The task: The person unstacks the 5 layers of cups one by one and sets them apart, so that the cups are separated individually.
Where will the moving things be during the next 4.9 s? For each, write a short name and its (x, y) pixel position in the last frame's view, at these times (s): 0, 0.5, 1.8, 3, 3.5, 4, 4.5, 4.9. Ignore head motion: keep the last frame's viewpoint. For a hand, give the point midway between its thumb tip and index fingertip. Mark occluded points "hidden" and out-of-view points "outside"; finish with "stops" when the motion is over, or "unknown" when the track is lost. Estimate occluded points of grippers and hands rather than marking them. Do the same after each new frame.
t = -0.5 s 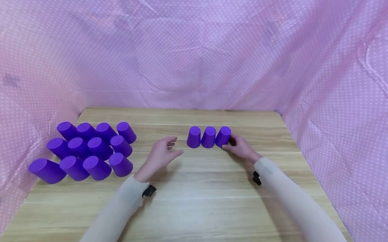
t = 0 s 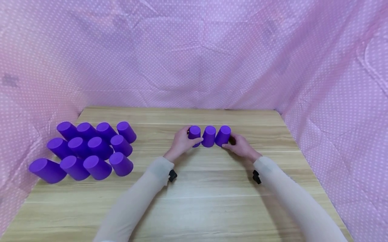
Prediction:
purple plastic cup: (195, 136) (177, 132) (147, 128) stops
purple plastic cup: (209, 136) (209, 136) (209, 136) (207, 136) (180, 136) (154, 141) (146, 143) (145, 144)
left hand: (196, 133) (177, 129) (144, 122) (207, 133) (180, 134) (152, 139) (141, 141) (140, 142)

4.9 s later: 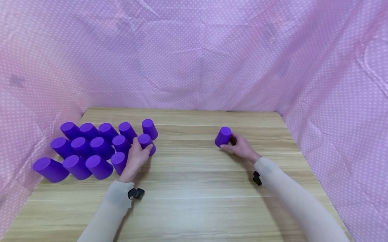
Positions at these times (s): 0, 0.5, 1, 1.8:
purple plastic cup: (223, 136) (211, 141) (172, 159) (153, 167)
right hand: (222, 142) (210, 145) (170, 162) (150, 170)

